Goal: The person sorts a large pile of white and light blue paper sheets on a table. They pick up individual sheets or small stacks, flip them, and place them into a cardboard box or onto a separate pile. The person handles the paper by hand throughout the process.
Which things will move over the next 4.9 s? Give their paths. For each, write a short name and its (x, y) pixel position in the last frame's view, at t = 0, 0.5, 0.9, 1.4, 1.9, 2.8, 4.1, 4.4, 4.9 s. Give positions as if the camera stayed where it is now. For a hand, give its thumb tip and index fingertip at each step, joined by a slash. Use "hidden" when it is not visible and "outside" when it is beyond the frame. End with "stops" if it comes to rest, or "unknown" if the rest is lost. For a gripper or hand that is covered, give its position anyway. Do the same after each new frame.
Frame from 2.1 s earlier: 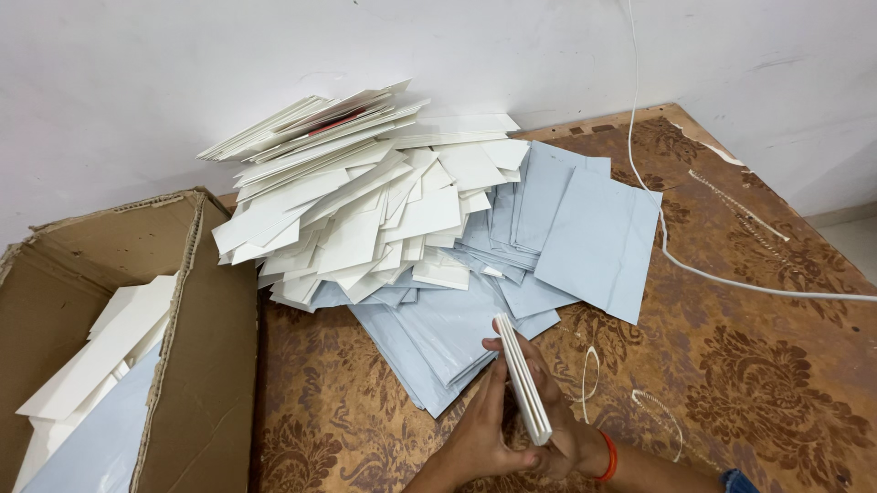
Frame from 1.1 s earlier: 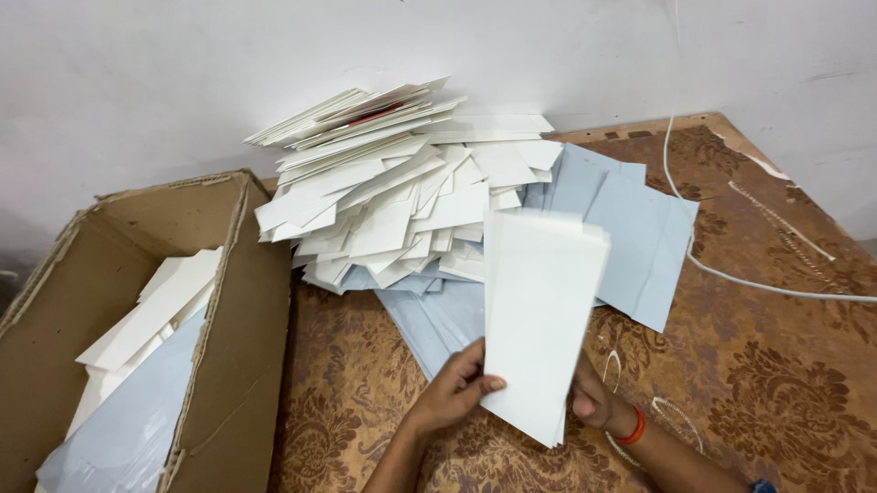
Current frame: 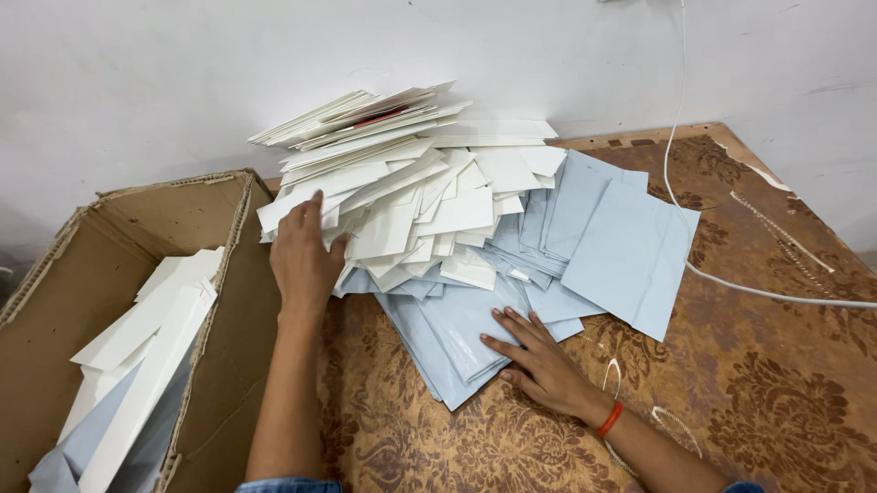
large pile of white paper sheets: (356, 178) (356, 182) (373, 193) (408, 241) (430, 285) (501, 351) (516, 350) (520, 350) (524, 353)
red and white glue tube: (380, 118) (380, 118) (389, 136) (439, 172) (477, 223) (629, 332) hidden hidden hidden
left hand: (342, 238)/(315, 192) (315, 225)/(328, 194) (373, 241)/(370, 215) (445, 325)/(454, 300) (530, 401)/(515, 354) (498, 375)/(474, 324) (546, 402)/(554, 344) outside/(601, 415) (567, 420)/(552, 364)
right hand: (497, 370)/(480, 337) (497, 374)/(482, 340) (497, 371)/(482, 341) (501, 374)/(492, 321) (513, 384)/(517, 324) (526, 349)/(532, 289) (627, 305)/(654, 268) (630, 327)/(646, 266) (637, 330)/(646, 272)

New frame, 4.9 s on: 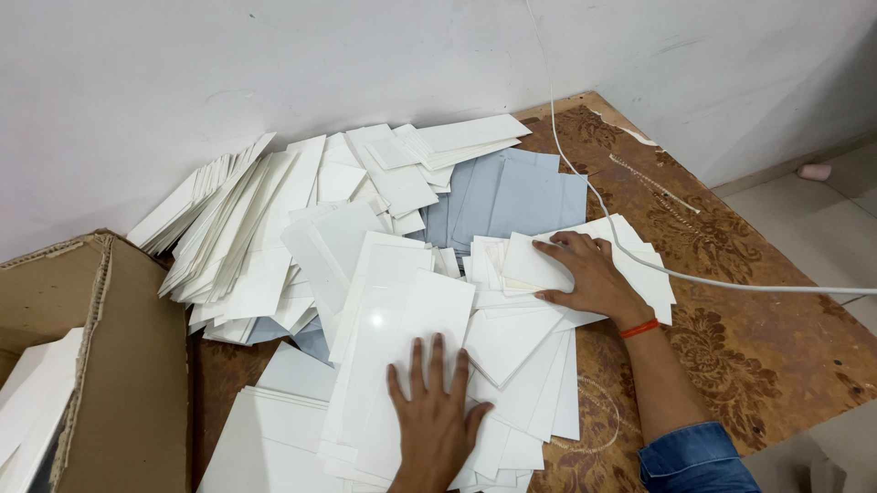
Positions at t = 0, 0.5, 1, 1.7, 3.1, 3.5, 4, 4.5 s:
large pile of white paper sheets: (441, 349) (422, 373) stops
small stack of long white sheets: (428, 342) (406, 338) (383, 346) (451, 377) (343, 373) (248, 369) outside outside
left hand: (489, 406)/(465, 354) (428, 389)/(381, 329) (390, 394)/(399, 385) outside/(457, 365) (390, 463)/(388, 339) (309, 408)/(317, 344) outside outside
right hand: (541, 300)/(539, 244) (500, 326)/(490, 259) (495, 354)/(491, 259) (467, 420)/(469, 312) outside/(404, 412) (415, 467)/(393, 388) (402, 426)/(377, 369) (411, 377)/(404, 336)

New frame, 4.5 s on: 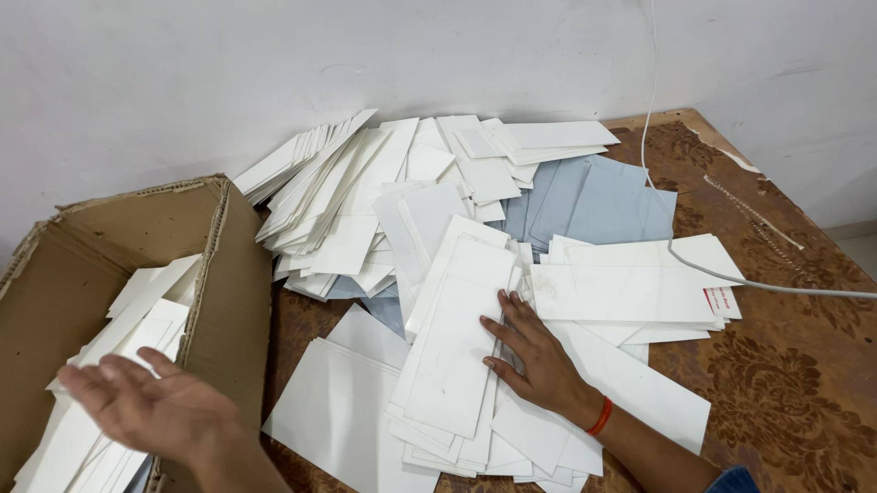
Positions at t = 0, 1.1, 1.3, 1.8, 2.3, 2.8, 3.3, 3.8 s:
thin stack of long white sheets: (455, 333) (451, 337) (434, 331) (449, 326) (468, 338) (473, 327) (396, 275) (115, 396)
left hand: (109, 369)/(63, 371) (484, 366)/(434, 293) (471, 345)/(406, 276) (461, 332)/(393, 285) (463, 333)/(416, 290) (454, 328)/(407, 282) (396, 319)/(346, 282) (224, 325)/(176, 309)
right hand: (484, 358)/(481, 318) (502, 339)/(495, 301) (496, 345)/(498, 300) (500, 340)/(502, 302) (494, 360)/(496, 299) (500, 347)/(502, 297) (506, 346)/(493, 316) (480, 374)/(473, 328)

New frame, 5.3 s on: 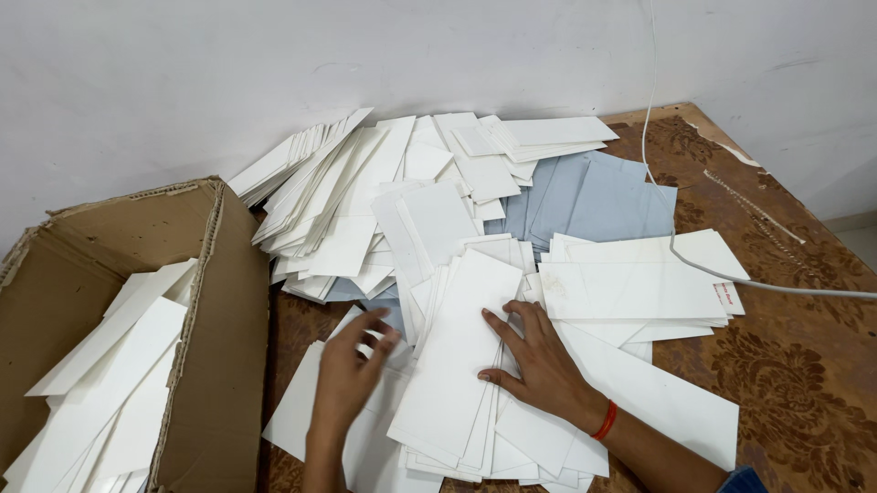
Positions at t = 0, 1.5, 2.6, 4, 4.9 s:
long white paper sheet: hidden (442, 352) (125, 338) (73, 433) hidden
long white paper sheet: hidden hidden hidden (451, 352) (370, 312)
left hand: (395, 329)/(383, 310) (228, 330)/(158, 329) (235, 349)/(174, 334) (251, 329)/(226, 316) (349, 320)/(327, 304)
right hand: (476, 376)/(486, 312) (480, 374)/(479, 316) (486, 377)/(487, 344) (483, 378)/(480, 339) (483, 381)/(475, 336)

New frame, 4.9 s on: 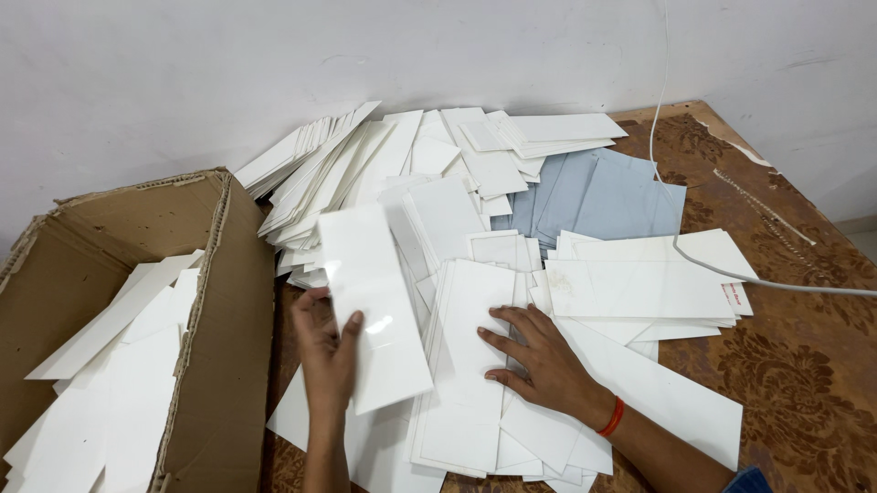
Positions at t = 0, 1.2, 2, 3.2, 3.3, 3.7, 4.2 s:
long white paper sheet: (374, 307) (116, 413) hidden hidden hidden hidden hidden
long white paper sheet: (466, 359) (452, 349) (99, 404) hidden hidden hidden hidden
long white paper sheet: hidden hidden (459, 366) (165, 328) (107, 384) stops
long white paper sheet: hidden hidden hidden (459, 367) (459, 367) (456, 365) (385, 318)
left hand: (353, 314)/(331, 297) (439, 348)/(421, 307) (317, 312)/(305, 285) (248, 339)/(222, 318) (281, 319)/(266, 295) (459, 369)/(428, 319) (366, 320)/(344, 299)

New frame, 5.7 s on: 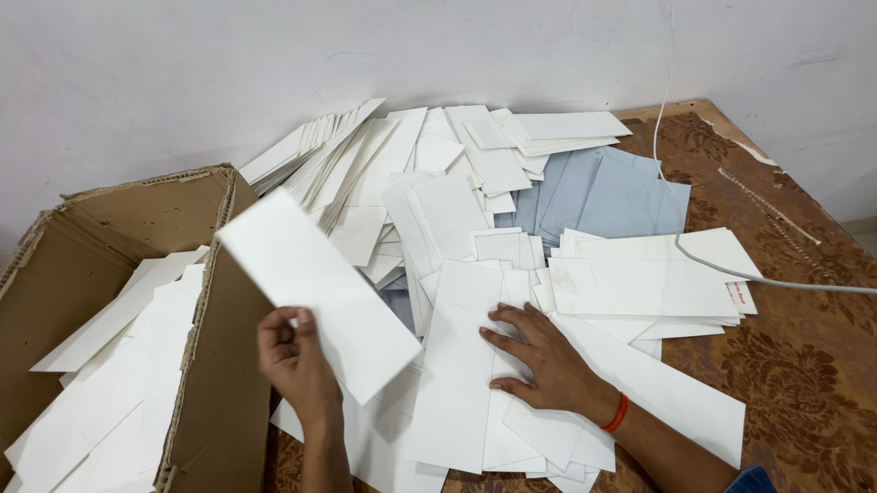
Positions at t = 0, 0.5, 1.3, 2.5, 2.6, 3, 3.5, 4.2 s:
long white paper sheet: (318, 294) (82, 392) (82, 392) hidden hidden hidden hidden hidden
long white paper sheet: (456, 364) (456, 364) (191, 321) (103, 415) hidden hidden hidden hidden
long white paper sheet: hidden hidden (488, 359) (247, 308) (182, 324) (118, 405) (118, 405) hidden
long white paper sheet: hidden hidden hidden (494, 361) (494, 361) (476, 362) (464, 361) (128, 378)
left hand: (301, 306)/(302, 311) (420, 331)/(407, 305) (232, 353)/(188, 334) (243, 335)/(230, 317) (214, 350)/(183, 337) (404, 320)/(400, 305) (454, 349)/(421, 325) (214, 347)/(190, 334)

